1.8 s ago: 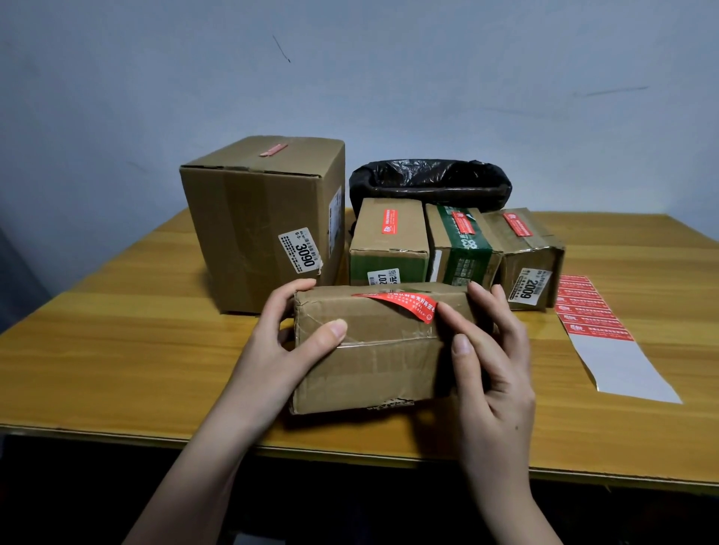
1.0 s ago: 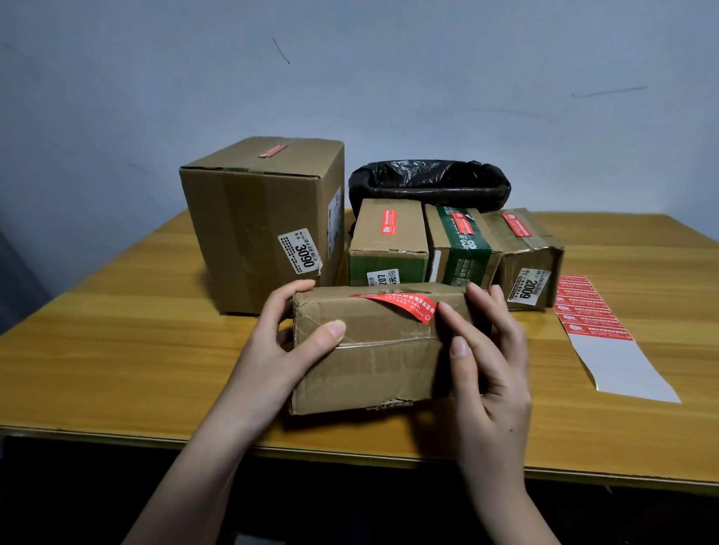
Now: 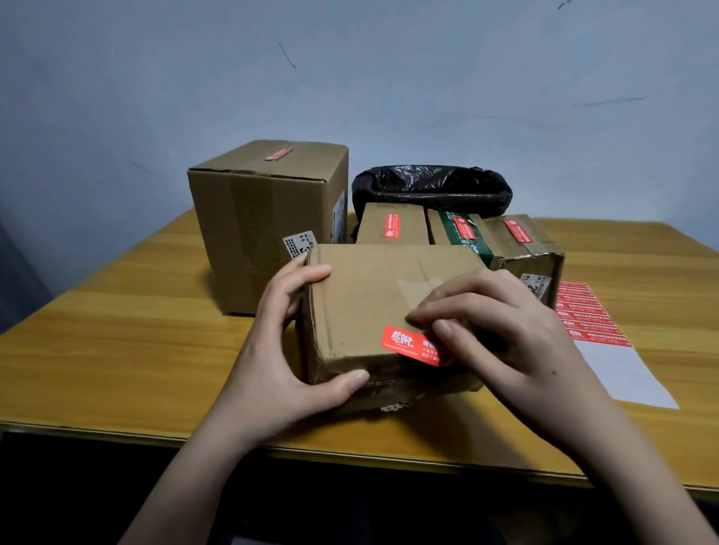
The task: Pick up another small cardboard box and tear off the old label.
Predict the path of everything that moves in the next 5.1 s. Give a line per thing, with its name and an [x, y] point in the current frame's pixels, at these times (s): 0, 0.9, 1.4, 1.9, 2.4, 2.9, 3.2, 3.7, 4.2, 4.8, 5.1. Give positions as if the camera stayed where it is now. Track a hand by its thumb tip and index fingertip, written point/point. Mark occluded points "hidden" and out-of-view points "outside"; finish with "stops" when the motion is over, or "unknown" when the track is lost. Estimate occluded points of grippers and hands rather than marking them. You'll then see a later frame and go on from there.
red label sticker with white text: [430, 352] [424, 375] [416, 375] [415, 376] [417, 374] [418, 377] [419, 375] [416, 373] [417, 369] [419, 366] [420, 347]
left hand: [366, 380]/[334, 267] [368, 394]/[350, 293] [362, 388]/[349, 289] [360, 391]/[350, 292] [363, 390]/[352, 290] [361, 391]/[353, 287] [360, 390]/[352, 286] [358, 385]/[350, 285] [358, 386]/[350, 284] [360, 382]/[348, 280] [358, 378]/[345, 277]
right hand: [441, 316]/[411, 313] [415, 336]/[391, 350] [414, 338]/[385, 339] [410, 338]/[383, 347] [412, 327]/[382, 332] [386, 358]/[382, 349] [380, 349]/[381, 346] [385, 341]/[387, 343] [386, 342]/[388, 345] [392, 335]/[396, 339] [402, 315]/[405, 318]

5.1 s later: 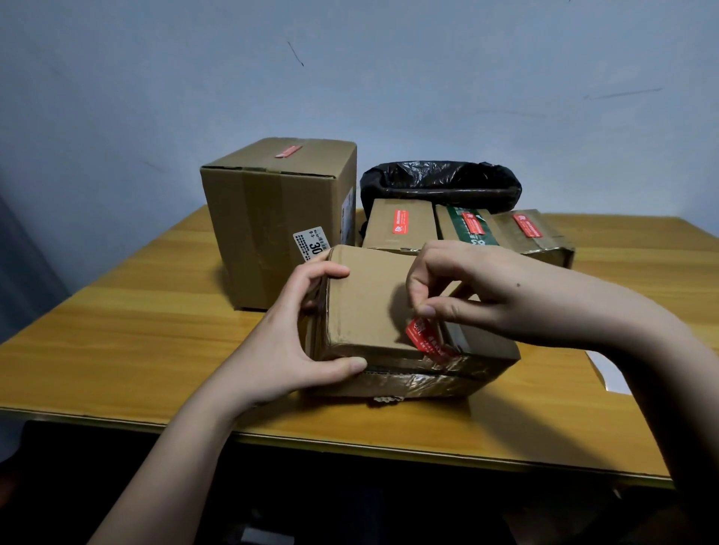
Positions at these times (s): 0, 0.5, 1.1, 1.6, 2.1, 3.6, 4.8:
small brown cardboard box with torn shipping label: [409, 326] [408, 332] [404, 345] [399, 355] [391, 356] [384, 356] [376, 347]
red label sticker with white text: [429, 339] [429, 324] [428, 307] [420, 298] [402, 299] [390, 300] [386, 297]
left hand: [367, 369]/[355, 271] [361, 344]/[348, 260] [346, 313]/[348, 257] [340, 305]/[354, 282] [338, 308]/[344, 266] [379, 282]/[369, 291] [372, 281]/[360, 279]
right hand: [411, 308]/[415, 311] [422, 297]/[412, 292] [431, 274]/[432, 265] [419, 257]/[425, 233] [403, 260]/[395, 227] [436, 262]/[425, 214] [423, 390]/[465, 287]

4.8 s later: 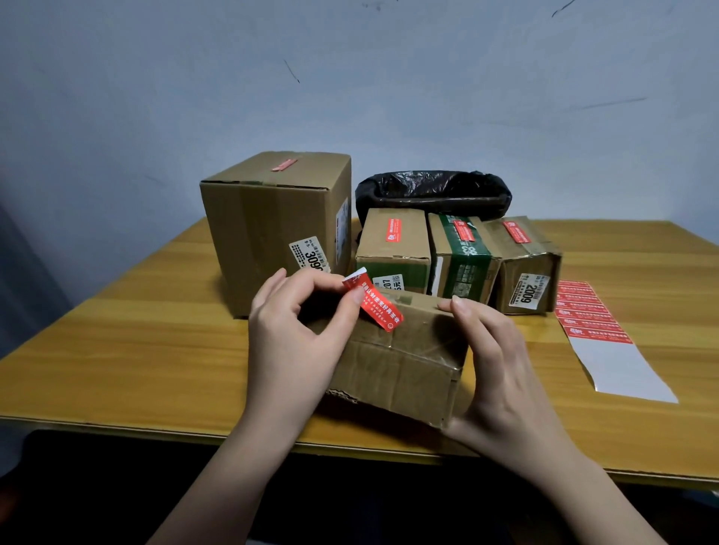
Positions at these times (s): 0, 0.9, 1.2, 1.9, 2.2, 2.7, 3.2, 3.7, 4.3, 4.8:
small brown cardboard box with torn shipping label: [367, 351] [365, 343] [365, 343] [363, 341] [364, 340] [365, 336] [368, 333] [367, 332] [369, 330] [380, 312]
red label sticker with white text: [375, 302] [382, 293] [385, 297] [386, 300] [385, 299] [383, 291] [384, 289] [389, 295] [392, 299] [342, 253]
left hand: [361, 287]/[350, 286] [367, 286]/[365, 280] [369, 291]/[364, 281] [371, 296]/[362, 289] [370, 297]/[363, 288] [369, 289]/[363, 284] [368, 287]/[362, 282] [377, 290]/[367, 291] [392, 290]/[376, 289] [329, 249]/[330, 256]
right hand: [412, 391]/[451, 291] [403, 396]/[457, 278] [400, 396]/[456, 277] [399, 393]/[457, 274] [399, 400]/[460, 270] [403, 391]/[462, 265] [404, 394]/[468, 263] [404, 398]/[468, 262] [401, 388]/[464, 263] [406, 366]/[472, 243]

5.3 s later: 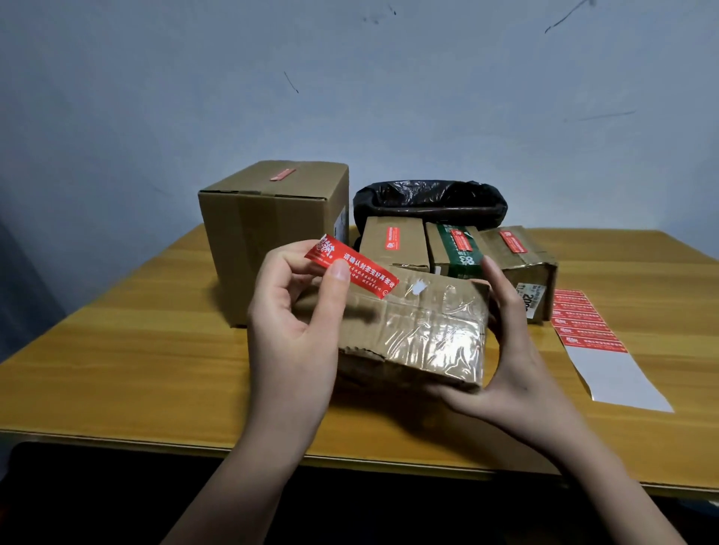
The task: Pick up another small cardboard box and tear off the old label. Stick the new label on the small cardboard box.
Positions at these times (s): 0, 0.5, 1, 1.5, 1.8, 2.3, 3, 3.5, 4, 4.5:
small brown cardboard box with torn shipping label: [389, 331] [393, 347] [391, 353] [391, 360] stops
red label sticker with white text: [353, 266] [350, 267] [359, 270] [369, 271] [384, 267] [381, 256] [378, 263] [383, 274] [388, 281] [379, 304]
left hand: [343, 262]/[344, 263] [339, 260]/[340, 262] [351, 264]/[354, 271] [361, 264]/[363, 274] [374, 259]/[372, 265] [360, 254]/[369, 259] [351, 264]/[329, 267] [347, 261]/[336, 262] [354, 258]/[342, 279] [358, 276]/[343, 294]
right hand: [423, 389]/[476, 256] [436, 389]/[470, 251] [438, 385]/[455, 255] [450, 402]/[457, 263] [451, 282]/[444, 273] [412, 272]/[411, 285] [417, 262]/[423, 283] [422, 265]/[437, 280] [415, 261]/[433, 287] [398, 277]/[418, 289]

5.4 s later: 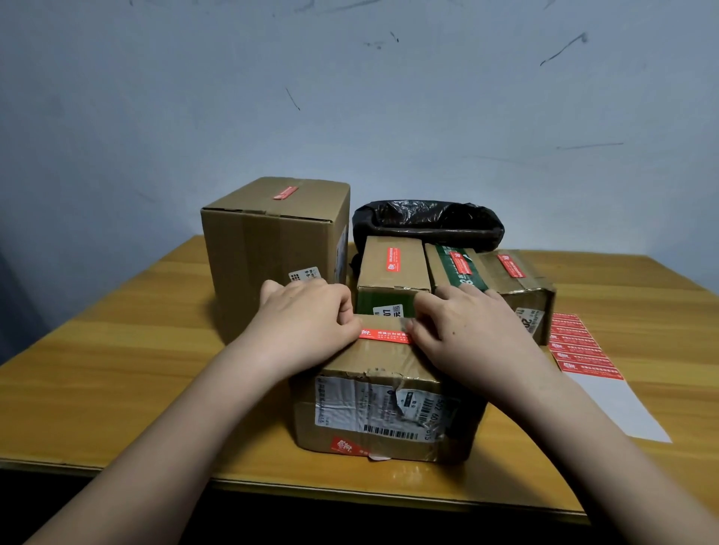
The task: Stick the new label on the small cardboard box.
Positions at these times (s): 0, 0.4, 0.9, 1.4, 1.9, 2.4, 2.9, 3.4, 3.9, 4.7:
left hand: [364, 302]/[347, 319] [360, 304]/[333, 314] [343, 301]/[353, 286] [361, 365]/[371, 330] [368, 360]/[360, 335] [367, 369]/[362, 339] [368, 368]/[362, 333] [368, 370]/[356, 334] [370, 371]/[359, 340] [349, 400]/[314, 309]
right hand: [398, 309]/[410, 305] [403, 311]/[427, 306] [434, 312]/[418, 303] [407, 378]/[407, 345] [419, 362]/[405, 327] [434, 352]/[423, 340] [442, 342]/[432, 317] [436, 354]/[427, 335] [439, 349]/[430, 347] [459, 386]/[469, 305]

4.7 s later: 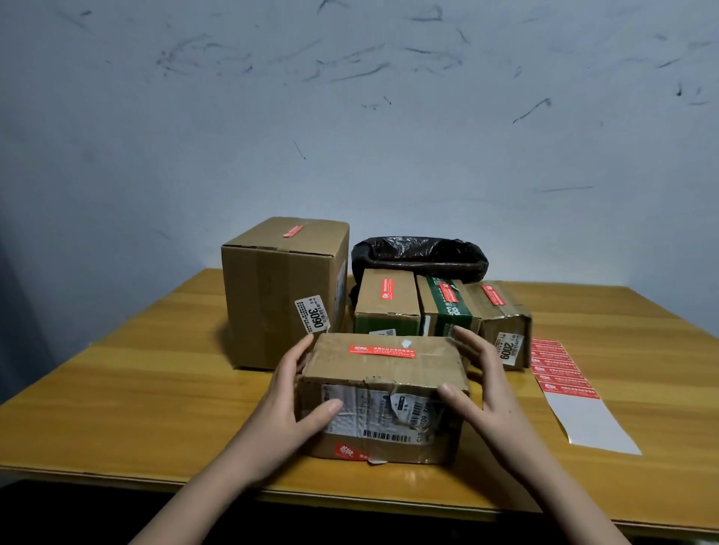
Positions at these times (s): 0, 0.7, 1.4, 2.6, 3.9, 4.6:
small brown cardboard box with torn shipping label: [383, 396] [393, 362] [398, 355] [393, 342] [389, 344] [394, 356]
creased red label sticker: [352, 453] [364, 415] [387, 347] [384, 332] [379, 343] [379, 356]
left hand: [346, 405]/[318, 330] [330, 358]/[321, 313] [317, 326]/[330, 324] [331, 321]/[336, 314] [326, 336]/[320, 319] [325, 341]/[330, 330]
right hand: [439, 392]/[449, 327] [457, 321]/[449, 288] [450, 322]/[434, 329] [366, 327]/[363, 320] [371, 337]/[383, 339] [372, 336]/[341, 334]

